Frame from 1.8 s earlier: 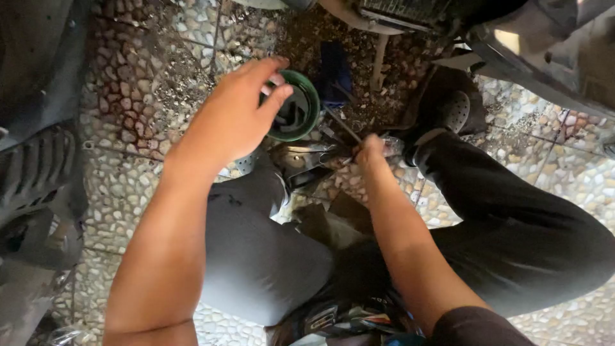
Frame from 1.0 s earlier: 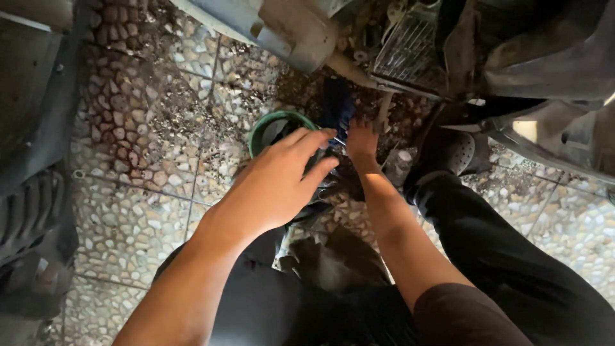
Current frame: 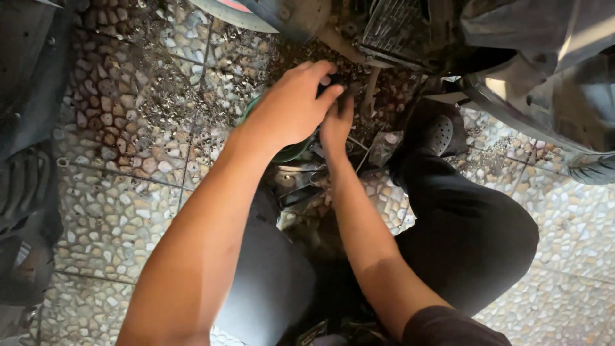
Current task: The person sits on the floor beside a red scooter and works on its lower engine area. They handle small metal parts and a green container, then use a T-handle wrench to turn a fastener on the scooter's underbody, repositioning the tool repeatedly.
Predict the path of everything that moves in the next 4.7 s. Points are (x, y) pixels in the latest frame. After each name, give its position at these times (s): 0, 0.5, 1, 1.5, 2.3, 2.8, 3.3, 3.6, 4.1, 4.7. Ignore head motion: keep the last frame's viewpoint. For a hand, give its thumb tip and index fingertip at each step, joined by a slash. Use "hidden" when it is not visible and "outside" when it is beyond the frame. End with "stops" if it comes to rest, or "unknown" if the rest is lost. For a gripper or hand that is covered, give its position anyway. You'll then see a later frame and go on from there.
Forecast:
right hand: (334, 95)/(337, 87) (362, 71)/(357, 75) (359, 70)/(350, 79) (353, 65)/(341, 65) (350, 73)/(343, 75) (359, 73)/(355, 76) (358, 74)/(353, 78) (358, 74)/(352, 78) (357, 73)/(350, 77) (350, 71)/(337, 79)

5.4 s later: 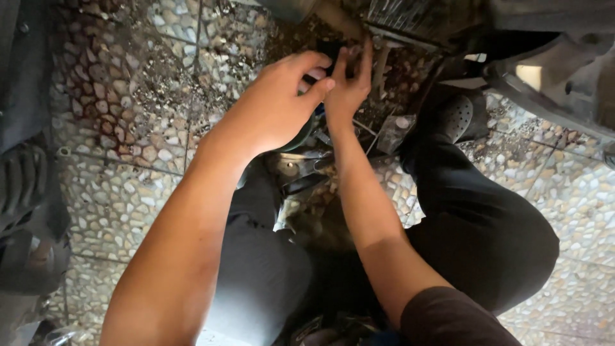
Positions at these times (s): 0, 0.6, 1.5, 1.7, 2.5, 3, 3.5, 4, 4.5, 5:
left hand: (330, 83)/(324, 59) (333, 83)/(327, 59) (350, 34)/(347, 28) (351, 25)/(351, 24) (361, 20)/(358, 28) (364, 15)/(361, 27) (363, 19)/(361, 23) (372, 25)/(368, 10) (336, 119)/(328, 92) (317, 228)/(311, 196)
right hand: (342, 52)/(365, 37) (343, 51)/(343, 47) (351, 112)/(353, 103) (379, 113)/(381, 104) (377, 112)/(377, 107) (375, 110)/(374, 105) (373, 111)/(376, 106) (359, 124)/(363, 121) (345, 143)/(349, 139) (343, 144)/(351, 132)

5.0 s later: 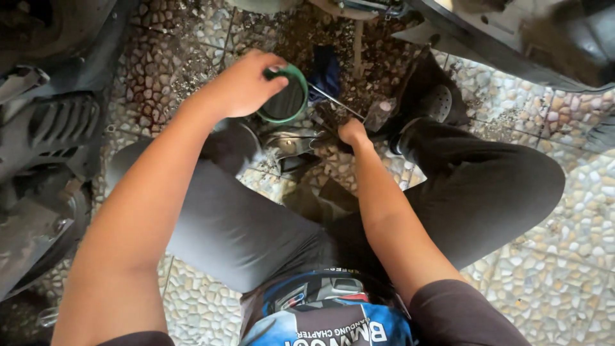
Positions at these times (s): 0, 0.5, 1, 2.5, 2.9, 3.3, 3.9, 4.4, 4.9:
small dark metal bolt: hidden hidden hidden hidden (337, 21) outside outside stops
left hand: (285, 79)/(284, 64) (284, 50)/(283, 36) (272, 31)/(272, 21) (293, 41)/(293, 28) (329, 16)/(333, 2) outside (305, 2)/outside stops
right hand: (341, 125)/(349, 119) (349, 141)/(351, 142) (357, 105)/(363, 105) (350, 110)/(359, 102) (341, 33)/(349, 20) (337, 3)/outside (324, 16)/outside (330, 8)/outside (332, 8)/outside

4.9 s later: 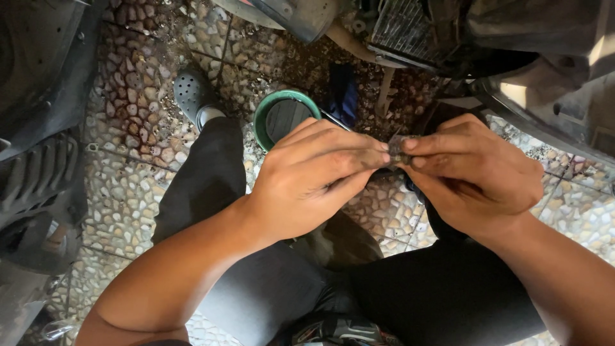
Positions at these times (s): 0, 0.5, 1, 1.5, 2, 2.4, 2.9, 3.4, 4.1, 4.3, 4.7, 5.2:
small dark metal bolt: (397, 157) (388, 164) (377, 127) (330, 92) (244, 23) (251, 23) (253, 25) (261, 28) (260, 55) (279, 78) (331, 95) (344, 95)
left hand: (371, 171)/(377, 164) (378, 173)/(379, 161) (373, 136)/(376, 122) (329, 103)/(327, 79) (240, 31)/(238, 14) (255, 32)/(248, 19) (257, 36)/(250, 22) (265, 36)/(260, 24) (260, 62)/(257, 47) (275, 81)/(274, 67) (329, 99)/(328, 86) (339, 102)/(335, 84)
right hand: (401, 163)/(424, 161) (387, 167)/(402, 166) (378, 142)/(398, 139) (348, 148)/(342, 137) (300, 144)/(303, 128) (290, 143)/(299, 122) (298, 143)/(299, 123) (296, 155)/(295, 132) (335, 159)/(322, 140) (349, 138)/(343, 135) (400, 137)/(384, 120) (386, 121)/(368, 99)

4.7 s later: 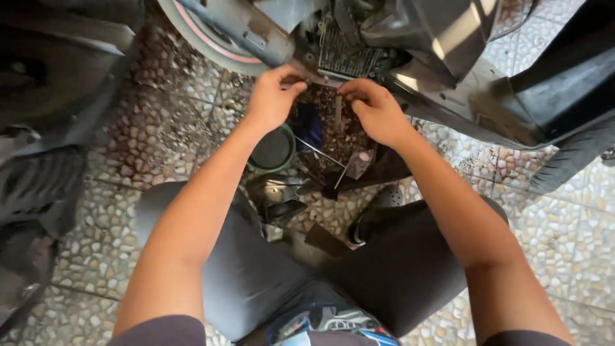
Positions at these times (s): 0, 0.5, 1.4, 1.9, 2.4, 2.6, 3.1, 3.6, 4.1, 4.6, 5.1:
small dark metal bolt: (305, 82) (313, 75) (318, 70) (318, 70) (316, 70) (317, 71) (315, 68) (315, 67) (313, 72) (316, 75) (319, 79)
left hand: (303, 84)/(302, 76) (310, 80)/(307, 70) (308, 70)/(308, 61) (309, 74)/(308, 66) (307, 69)/(307, 64) (310, 74)/(312, 68) (307, 66)/(306, 59) (307, 67)/(305, 60) (309, 72)/(311, 69) (312, 75)/(315, 74) (313, 79)/(316, 76)
right hand: (355, 104)/(342, 92) (343, 90)/(328, 74) (342, 90)/(328, 71) (341, 88)/(326, 70) (342, 89)/(326, 71) (342, 84)/(322, 67) (339, 94)/(324, 79) (338, 92)/(323, 69) (345, 96)/(322, 75) stops

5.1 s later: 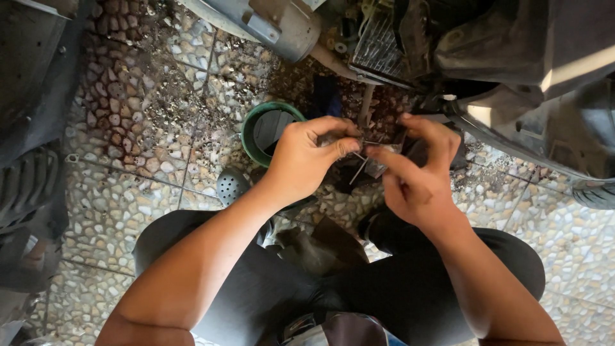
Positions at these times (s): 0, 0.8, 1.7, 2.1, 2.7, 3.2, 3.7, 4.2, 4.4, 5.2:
right hand: (397, 164)/(373, 148) (389, 161)/(377, 138) (387, 152)/(387, 141) (385, 157)/(380, 149) (385, 158)/(376, 148) (375, 169)/(361, 141) (372, 169)/(363, 138) (375, 165)/(369, 138) (382, 160)/(367, 141) (377, 158)/(384, 146)

